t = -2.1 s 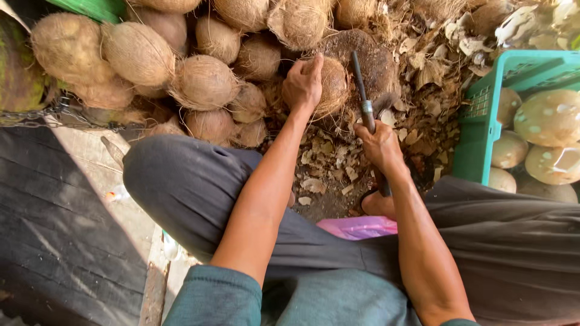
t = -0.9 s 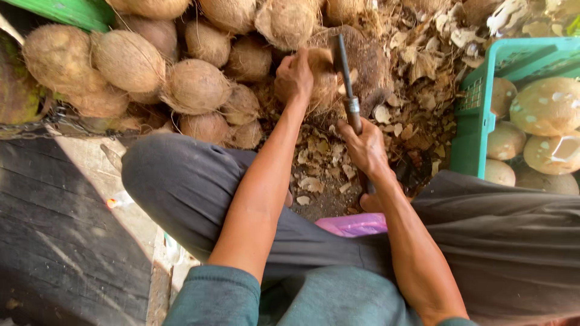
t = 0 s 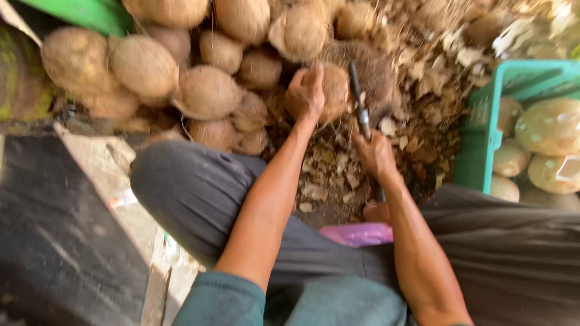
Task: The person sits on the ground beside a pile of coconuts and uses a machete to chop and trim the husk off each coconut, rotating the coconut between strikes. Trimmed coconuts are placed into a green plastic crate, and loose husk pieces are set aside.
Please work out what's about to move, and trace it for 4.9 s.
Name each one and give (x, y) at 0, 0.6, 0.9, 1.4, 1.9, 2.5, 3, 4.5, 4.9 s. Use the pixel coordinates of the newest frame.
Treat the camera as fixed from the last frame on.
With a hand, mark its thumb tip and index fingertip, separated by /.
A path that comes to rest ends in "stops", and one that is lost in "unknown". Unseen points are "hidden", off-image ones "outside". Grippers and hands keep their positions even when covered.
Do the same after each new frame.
brown coconut: (324, 91) (325, 89) (325, 87) (323, 88) (331, 85) (329, 86) (324, 92) (316, 93) (311, 89)
machete: (362, 115) (375, 115) (393, 103) (357, 114) (373, 112) (386, 99) (360, 116) (351, 124) (367, 120)
left hand: (317, 63)/(314, 74) (319, 63)/(317, 68) (318, 63)/(316, 68) (324, 66)/(315, 66) (322, 55)/(321, 63) (319, 57)/(318, 62) (319, 62)/(318, 73) (311, 67)/(300, 71) (328, 77)/(299, 66)
right hand: (357, 132)/(360, 146) (355, 124)/(362, 139) (362, 123)/(364, 137) (351, 132)/(357, 141) (359, 129)/(367, 144) (367, 119)/(372, 133) (351, 131)/(357, 141) (337, 143)/(344, 150) (363, 140)/(373, 145)

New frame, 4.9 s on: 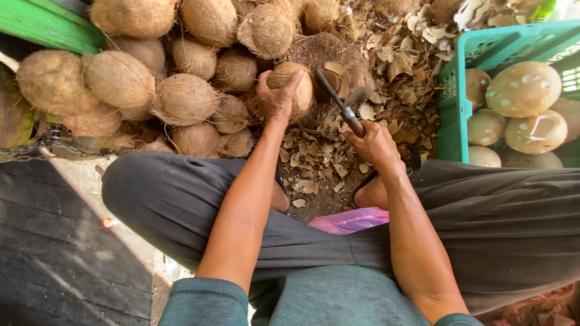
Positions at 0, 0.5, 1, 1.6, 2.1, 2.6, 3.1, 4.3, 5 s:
brown coconut: (289, 90) (299, 90) (300, 90) (299, 91) (301, 92) (302, 86) (296, 85) (301, 92) (297, 87)
machete: (347, 112) (364, 95) (361, 96) (346, 100) (350, 87) (354, 102) (334, 107) (363, 87) (331, 104)
left hand: (303, 75)/(275, 69) (285, 56)/(288, 64) (286, 55)/(291, 72) (284, 58)/(290, 72) (299, 79)/(292, 81) (297, 59)/(289, 63) (291, 58)/(286, 64) (288, 64)/(290, 72) (285, 62)/(287, 71)
right hand: (346, 132)/(356, 136) (349, 115)/(354, 119) (336, 109)/(340, 120) (333, 113)/(339, 124) (334, 105)/(345, 119) (337, 114)/(343, 124) (327, 119)/(335, 132) (343, 106)/(350, 120) (321, 117)/(331, 132)

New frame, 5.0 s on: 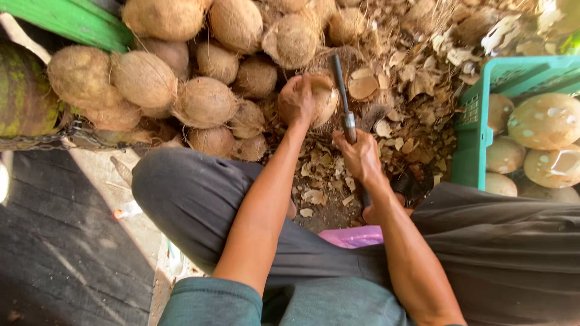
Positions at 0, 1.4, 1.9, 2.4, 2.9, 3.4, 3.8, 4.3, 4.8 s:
machete: (348, 119) (358, 123) (355, 120) (354, 121) (360, 123) (364, 121) (366, 121) (357, 118) (373, 112)
left hand: (305, 72)/(306, 81) (314, 69)/(312, 79) (312, 70)/(311, 82) (315, 78)/(306, 82) (330, 85)/(303, 77) (318, 70)/(314, 80) (323, 67)/(316, 76) (315, 66)/(312, 85) (319, 72)/(312, 83)
right hand: (336, 131)/(345, 146) (350, 129)/(357, 143) (343, 128)/(350, 143) (346, 135)/(352, 147) (349, 139)/(356, 148) (353, 129)/(356, 139) (353, 126)/(357, 138) (346, 127)/(354, 144) (353, 128)/(359, 144)

